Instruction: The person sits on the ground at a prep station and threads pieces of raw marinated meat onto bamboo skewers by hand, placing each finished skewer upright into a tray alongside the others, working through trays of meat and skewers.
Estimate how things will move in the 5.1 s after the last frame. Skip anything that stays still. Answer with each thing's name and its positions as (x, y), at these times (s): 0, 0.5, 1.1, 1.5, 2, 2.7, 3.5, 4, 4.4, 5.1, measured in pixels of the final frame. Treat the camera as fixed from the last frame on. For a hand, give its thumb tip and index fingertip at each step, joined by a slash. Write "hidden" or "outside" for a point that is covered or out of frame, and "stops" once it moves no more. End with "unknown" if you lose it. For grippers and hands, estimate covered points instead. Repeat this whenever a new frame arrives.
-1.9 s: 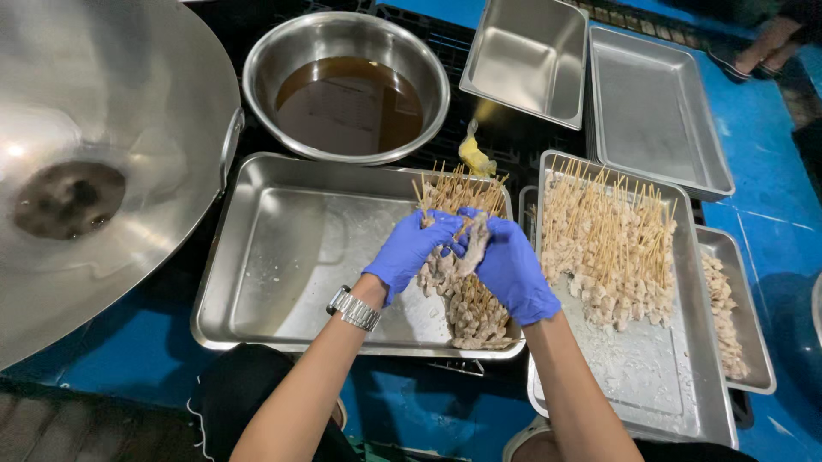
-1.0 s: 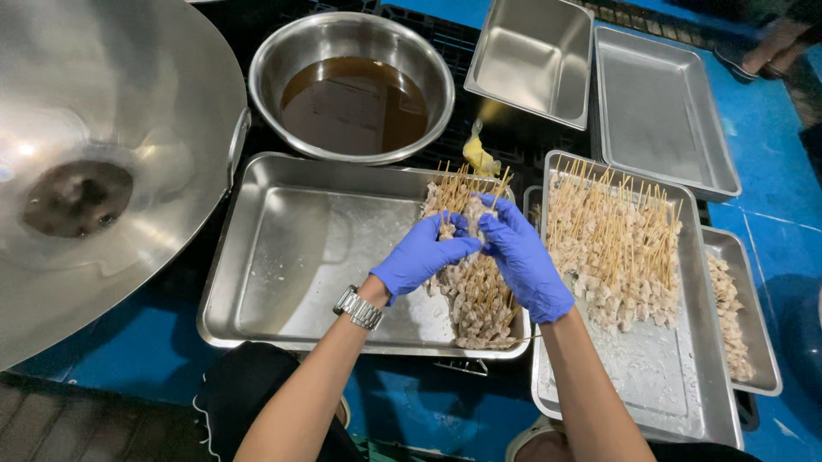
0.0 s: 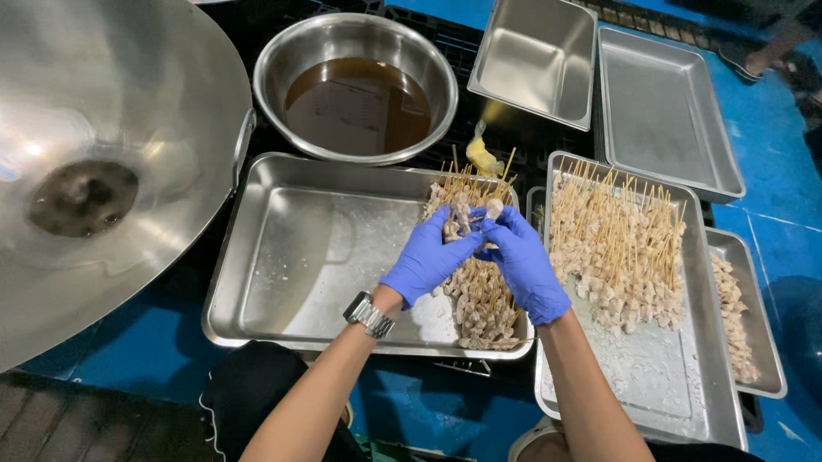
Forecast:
bunch of meat skewers: (471, 221) (452, 258) (439, 262) (446, 258) (455, 252) (445, 250) (443, 259) hidden hidden hidden
left hand: (477, 238)/(470, 220) (465, 258)/(464, 247) (444, 236)/(454, 223) (447, 246)/(453, 223) (456, 241)/(465, 231) (436, 223)/(452, 208) (430, 241)/(429, 229) (446, 290)/(424, 269) (443, 296)/(429, 276) (460, 289)/(429, 260)
right hand: (487, 223)/(479, 216) (460, 236)/(452, 239) (446, 250)/(450, 243) (462, 243)/(454, 236) (467, 237)/(468, 227) (478, 237)/(458, 224) (463, 247)/(468, 252) (463, 254)/(472, 238) (468, 236)/(471, 219) (467, 245)/(460, 240)

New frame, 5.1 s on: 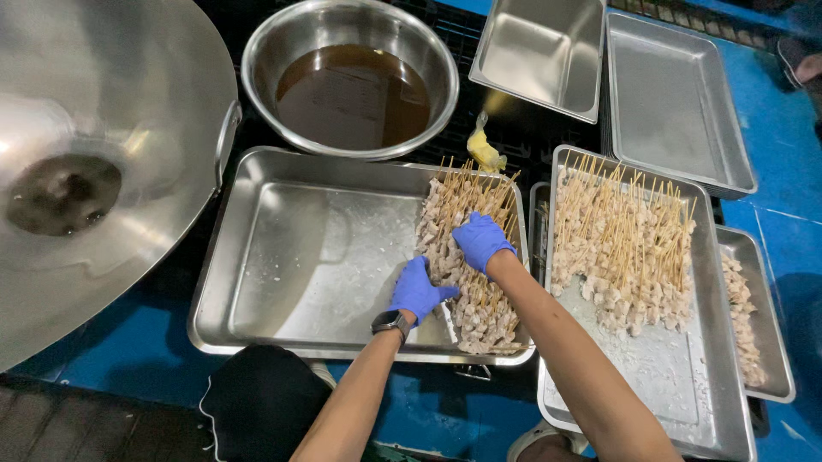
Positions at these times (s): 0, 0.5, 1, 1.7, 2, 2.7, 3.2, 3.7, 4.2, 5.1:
left hand: (460, 290)/(428, 258) (464, 280)/(437, 248) (453, 251)/(444, 227) (444, 283)/(424, 248) (444, 276)/(428, 245) (437, 277)/(427, 227) (414, 273)/(414, 250) (427, 259)/(426, 231) (429, 253)/(435, 222) (433, 251)/(432, 241)
right hand: (468, 243)/(461, 239) (466, 238)/(455, 229) (466, 256)/(470, 242) (443, 224)/(446, 207) (436, 222)/(441, 195) (465, 205)/(469, 205) (448, 237)/(442, 233) (447, 239)/(440, 221) (457, 186)/(473, 162) (461, 256)/(454, 253)

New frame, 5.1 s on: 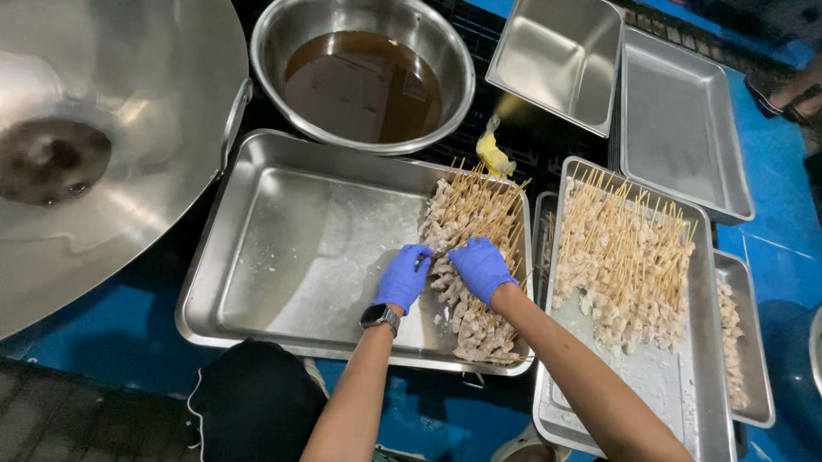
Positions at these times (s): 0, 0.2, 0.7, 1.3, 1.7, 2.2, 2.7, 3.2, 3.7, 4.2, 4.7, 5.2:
left hand: (433, 254)/(433, 244) (434, 260)/(419, 237) (435, 278)/(435, 262) (454, 276)/(435, 250) (447, 268)/(434, 269) (461, 295)/(451, 284) (467, 280)/(467, 272) (442, 249)/(430, 248) (441, 247)/(425, 243) (441, 250)/(435, 235) (425, 239)/(411, 231) (465, 228)/(457, 194)
right hand: (461, 260)/(454, 257) (466, 261)/(464, 257) (459, 273)/(460, 269) (458, 249)/(458, 246) (466, 233)/(472, 224) (465, 229)/(473, 221) (450, 319)/(447, 312) (445, 299)/(446, 295) (418, 284)/(418, 283) (430, 268)/(428, 267) (416, 305)/(421, 292) (606, 309)/(609, 306)

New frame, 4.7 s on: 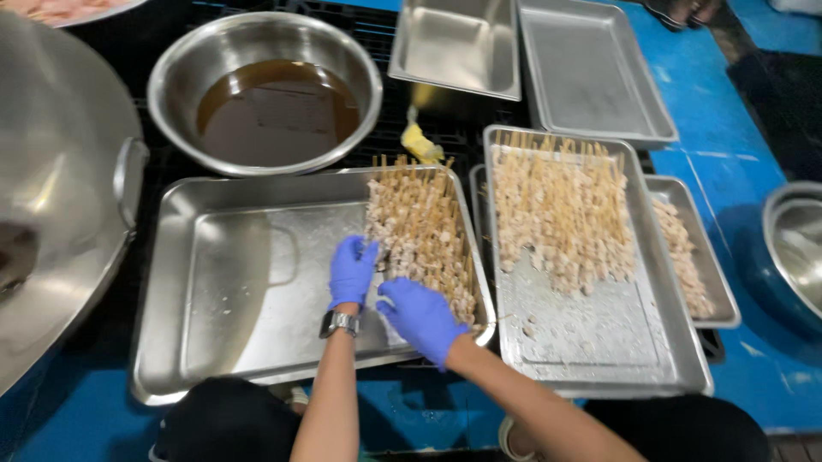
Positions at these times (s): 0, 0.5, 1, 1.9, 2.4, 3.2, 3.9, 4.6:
bunch of meat skewers: hidden hidden hidden (549, 266) (560, 263) (561, 262) (555, 288) (539, 311)
left hand: (378, 239)/(363, 236) (393, 218)/(377, 189) (375, 284)/(367, 262) (388, 275)/(381, 255) (399, 274)/(390, 255) (406, 280)/(399, 264) (414, 289)/(408, 273) (413, 291)/(408, 273)
right hand: (379, 303)/(382, 290) (567, 257)/(570, 253) (575, 240)/(577, 238) (547, 244)/(558, 247) (579, 239)/(590, 243) (581, 226)/(579, 235) (557, 248)/(568, 259) (530, 299)/(568, 285)

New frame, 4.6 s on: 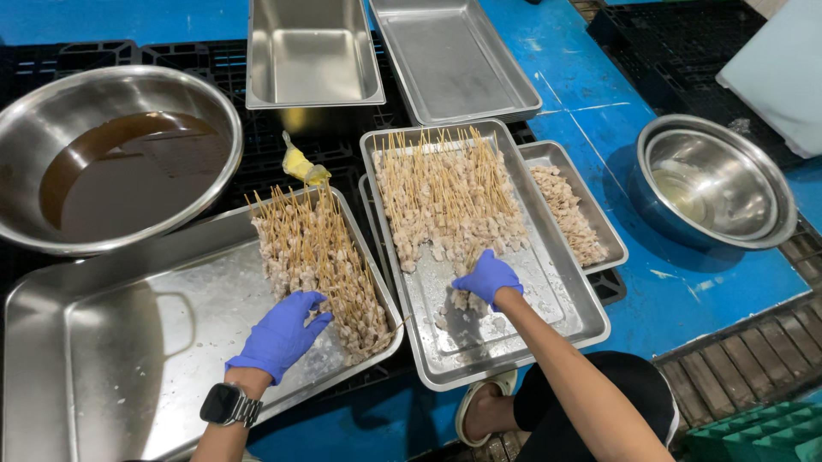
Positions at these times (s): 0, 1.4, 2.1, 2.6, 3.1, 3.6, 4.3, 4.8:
bunch of meat skewers: (467, 294) (358, 290) (351, 280) (363, 283) (372, 275) (383, 264) (383, 264) (374, 272)
left hand: (330, 315)/(322, 299) (357, 293)/(354, 284) (345, 281)/(340, 268) (364, 292)/(354, 273) (366, 288)/(363, 279) (377, 274)/(366, 268) (376, 278)/(374, 271) (365, 274)/(365, 272)
right hand: (455, 285)/(488, 261) (371, 296)/(372, 241) (368, 292)/(381, 245) (361, 286)/(359, 282) (372, 271)/(368, 263) (384, 264)/(383, 253) (387, 262)/(383, 258) (377, 269)/(374, 266)

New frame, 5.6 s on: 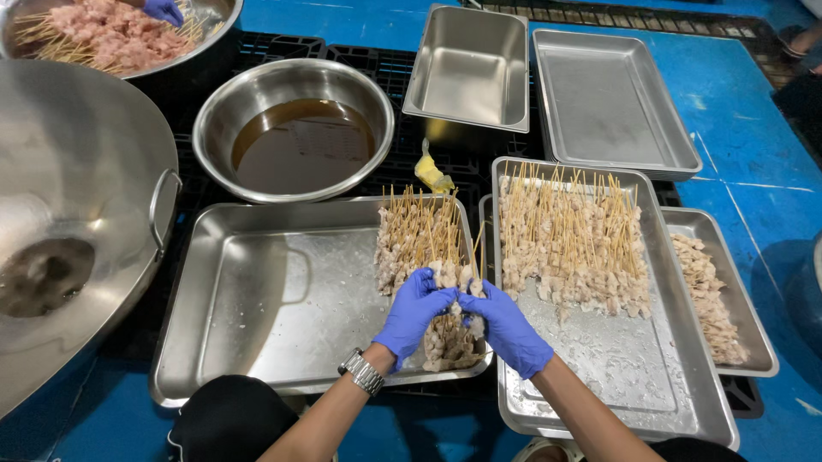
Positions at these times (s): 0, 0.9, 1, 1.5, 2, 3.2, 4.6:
bunch of meat skewers: (459, 289) (466, 289) (470, 290) (413, 286) hidden hidden hidden
bunch of meat skewers: hidden hidden hidden hidden hidden (606, 287) (471, 294)
left hand: (452, 291)/(450, 278) (456, 301)/(454, 280) (454, 300)/(455, 282) (397, 277)/(388, 261) (400, 286)/(389, 270) (373, 308)/(358, 282) (477, 324)/(464, 285)
right hand: (463, 296)/(456, 284) (464, 295)/(461, 280) (468, 292)/(462, 282) (422, 298)/(430, 291) (399, 299)/(408, 284) (604, 261)/(623, 245) (490, 263)/(483, 271)

